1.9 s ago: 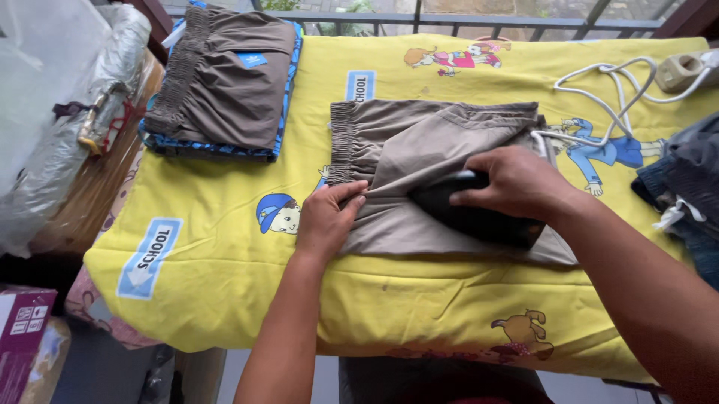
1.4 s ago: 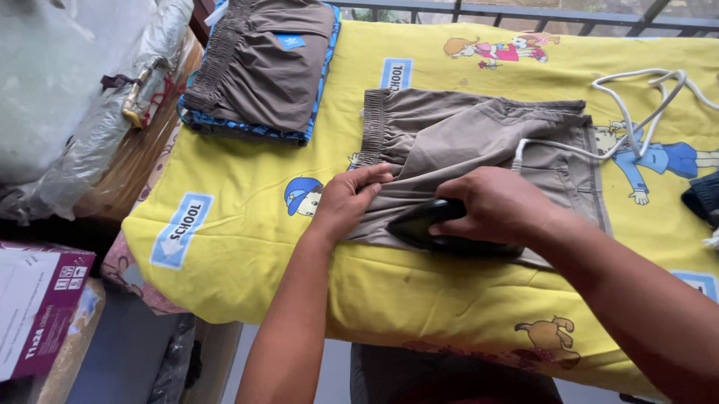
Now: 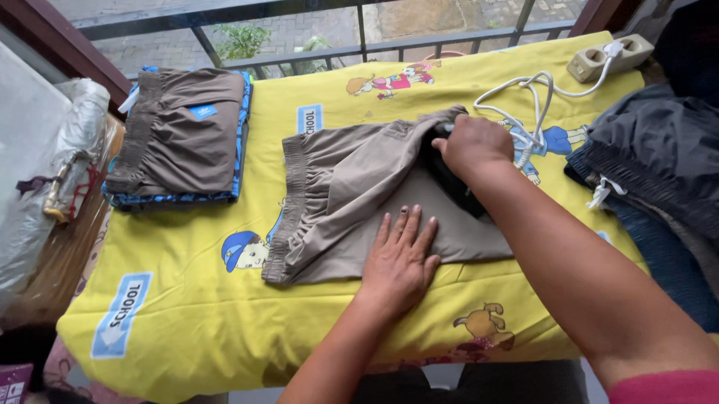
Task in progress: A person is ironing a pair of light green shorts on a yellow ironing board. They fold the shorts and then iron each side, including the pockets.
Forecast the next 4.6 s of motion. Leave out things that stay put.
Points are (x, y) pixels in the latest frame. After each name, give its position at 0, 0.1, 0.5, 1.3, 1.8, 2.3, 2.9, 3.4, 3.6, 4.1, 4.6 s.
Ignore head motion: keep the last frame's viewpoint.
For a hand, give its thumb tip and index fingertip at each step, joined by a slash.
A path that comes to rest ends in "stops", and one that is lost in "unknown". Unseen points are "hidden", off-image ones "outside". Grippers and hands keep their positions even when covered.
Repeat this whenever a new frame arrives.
black iron with white cord: (455, 174) (453, 168) (459, 165) (446, 170) (432, 175) (418, 167) (387, 159) (406, 153) (482, 148) (517, 91) (542, 103)
left hand: (438, 259)/(434, 223) (439, 261)/(434, 225) (371, 153)/(356, 138) (383, 250)/(369, 262) (340, 168)/(334, 169) (327, 172)/(330, 160) (339, 181)/(327, 152) (340, 207)/(336, 171) (351, 200)/(342, 174) (352, 189)/(354, 183) (396, 138)/(400, 114)
right hand: (437, 140)/(462, 134) (437, 135)/(460, 130) (433, 140)/(455, 134) (421, 150)/(443, 145) (403, 168)/(414, 156) (394, 149)/(409, 142) (357, 150)/(374, 134) (377, 138)/(396, 126) (463, 128)/(488, 119) (534, 85)/(549, 88) (558, 134)/(602, 103)

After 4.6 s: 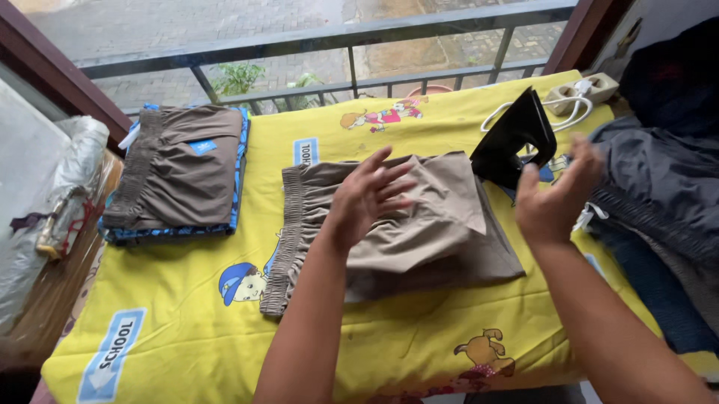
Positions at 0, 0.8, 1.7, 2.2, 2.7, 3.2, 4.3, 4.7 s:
grey-khaki shorts with black logo: (393, 230) (398, 226) (371, 148) (382, 194) (396, 244) (388, 222) (392, 249) (384, 235)
left hand: (387, 173)/(390, 150) (327, 186)/(336, 169) (267, 135)/(265, 126) (290, 234)/(298, 220) (265, 213)/(269, 250) (291, 196)/(288, 185) (309, 196)/(290, 206) (315, 185)/(281, 164)
right hand: (537, 167)/(573, 139) (441, 184)/(429, 162) (452, 99)/(447, 98) (458, 210)/(445, 206) (453, 213)/(467, 219) (459, 181)/(471, 160) (441, 196)/(462, 168) (415, 188)/(427, 145)

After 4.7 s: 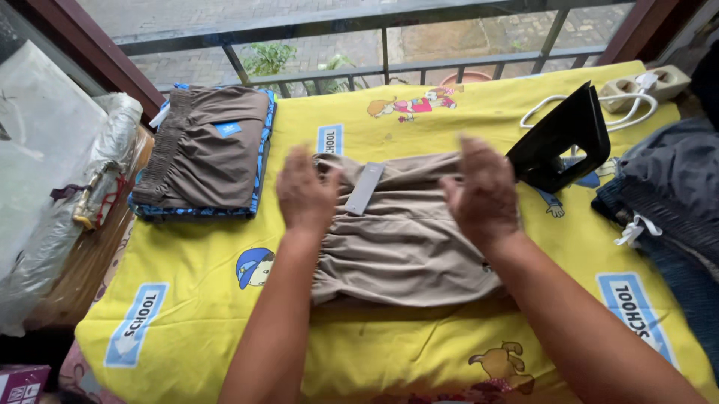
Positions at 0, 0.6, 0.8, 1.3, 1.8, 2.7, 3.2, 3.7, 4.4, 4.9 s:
black iron with white cord: (563, 143) (563, 143) (563, 143) (506, 185) (486, 181) (374, 169) (393, 176) (472, 181) (422, 242) (384, 276)
left hand: (339, 171)/(306, 148) (430, 231)/(426, 199) (393, 169)/(405, 163) (386, 140)/(377, 145) (432, 220)/(407, 170) (451, 289)/(445, 242) (439, 271)/(402, 213) (383, 271)/(339, 232) (348, 263)/(326, 226) (313, 245)/(300, 212)
right hand: (445, 182)/(462, 136) (540, 185)/(551, 204) (583, 162)/(617, 156) (500, 180)/(526, 170) (472, 160)/(503, 153) (363, 162)/(387, 148) (376, 160)/(401, 150) (449, 153)/(483, 169) (414, 222)/(437, 207) (387, 269)/(400, 248)

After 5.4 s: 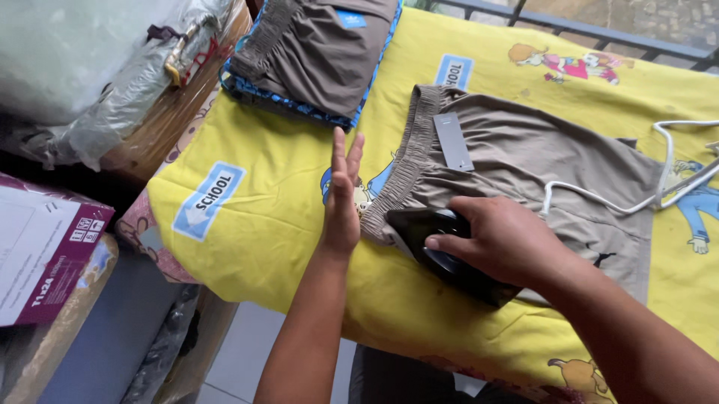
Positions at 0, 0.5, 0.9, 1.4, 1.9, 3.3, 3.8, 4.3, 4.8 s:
black iron with white cord: (453, 255) (458, 245) (617, 288) (631, 181) (688, 244) (574, 198) (579, 196) (584, 221) (567, 256)
left hand: (332, 178)/(337, 131) (417, 197)/(401, 152) (492, 260)/(471, 204) (492, 267)/(473, 211) (595, 298)/(587, 296) (503, 280)/(511, 260) (587, 290)/(585, 291) (554, 307)/(570, 282) (464, 269)/(463, 261)
right hand: (431, 244)/(453, 226) (436, 233)/(448, 216) (608, 262)/(650, 259) (630, 143)/(661, 147) (696, 207)/outside (564, 161)/(596, 161) (555, 167)/(578, 159) (562, 193)/(584, 187) (554, 244)/(567, 225)

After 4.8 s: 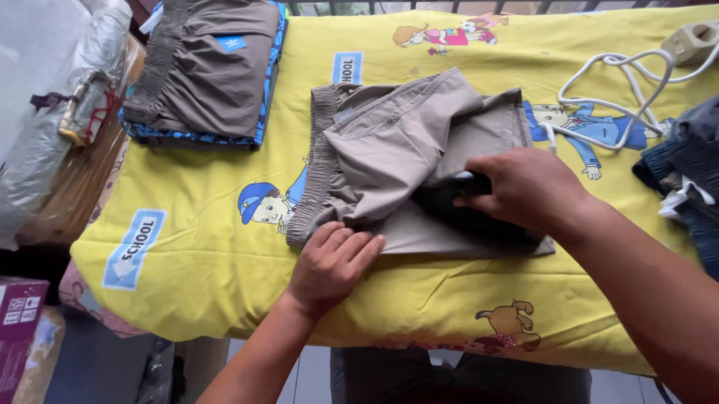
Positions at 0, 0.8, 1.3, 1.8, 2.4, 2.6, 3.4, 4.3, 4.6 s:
grey-khaki shorts with black logo: (418, 171) (427, 169) (421, 171) (436, 163) (437, 168) (445, 168) (423, 188) stops
black iron with white cord: (477, 210) (379, 240) (499, 225) (502, 135) (500, 131) (490, 136) (484, 129) (473, 140) (457, 132)
left hand: (379, 246)/(380, 239) (311, 236)/(306, 221) (480, 241)/(470, 185) (438, 147)/(422, 165) (362, 114)/(355, 110) (409, 197)/(404, 187) (337, 110)/(349, 87) (368, 92)/(364, 93) (365, 85)/(361, 82)
right hand: (462, 202)/(473, 181) (367, 244)/(372, 226) (483, 203)/(496, 193) (487, 102)/(515, 97) (482, 106)/(501, 98) (475, 115)/(491, 105) (470, 115)/(487, 102) (462, 136)/(467, 118) (441, 121)/(459, 107)

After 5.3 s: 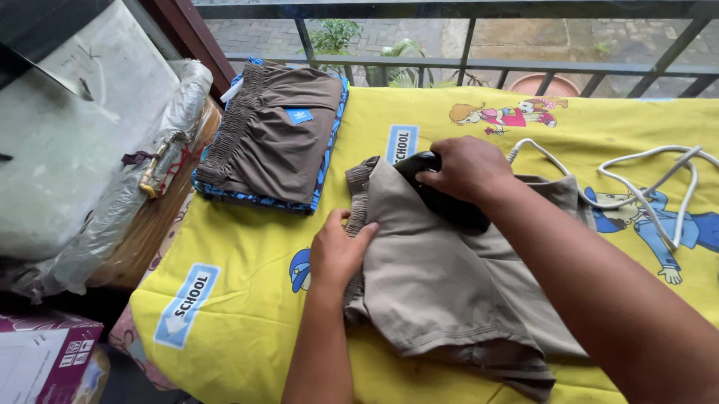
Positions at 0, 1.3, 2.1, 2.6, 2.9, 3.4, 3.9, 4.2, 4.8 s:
grey-khaki shorts with black logo: (461, 264) (464, 258) (464, 258) (464, 258) (467, 255) (466, 254) (460, 245) stops
black iron with white cord: (442, 193) (594, 226) (670, 208) (680, 220) stops
left hand: (375, 226)/(349, 214) (361, 223)/(351, 217) (360, 222)/(359, 206) (362, 221)/(351, 202) (356, 216)/(348, 196) (358, 218)/(349, 198) (365, 223)/(349, 196) (481, 321)/(488, 268) (485, 318)/(491, 316)
right hand: (423, 176)/(436, 165) (583, 189)/(619, 192) (704, 224)/(718, 227) (419, 380)/(437, 322) (470, 282)/(463, 255) (455, 276)/(472, 236) (490, 192)/(497, 164) (518, 237)/(536, 211) (562, 305)/(575, 274)

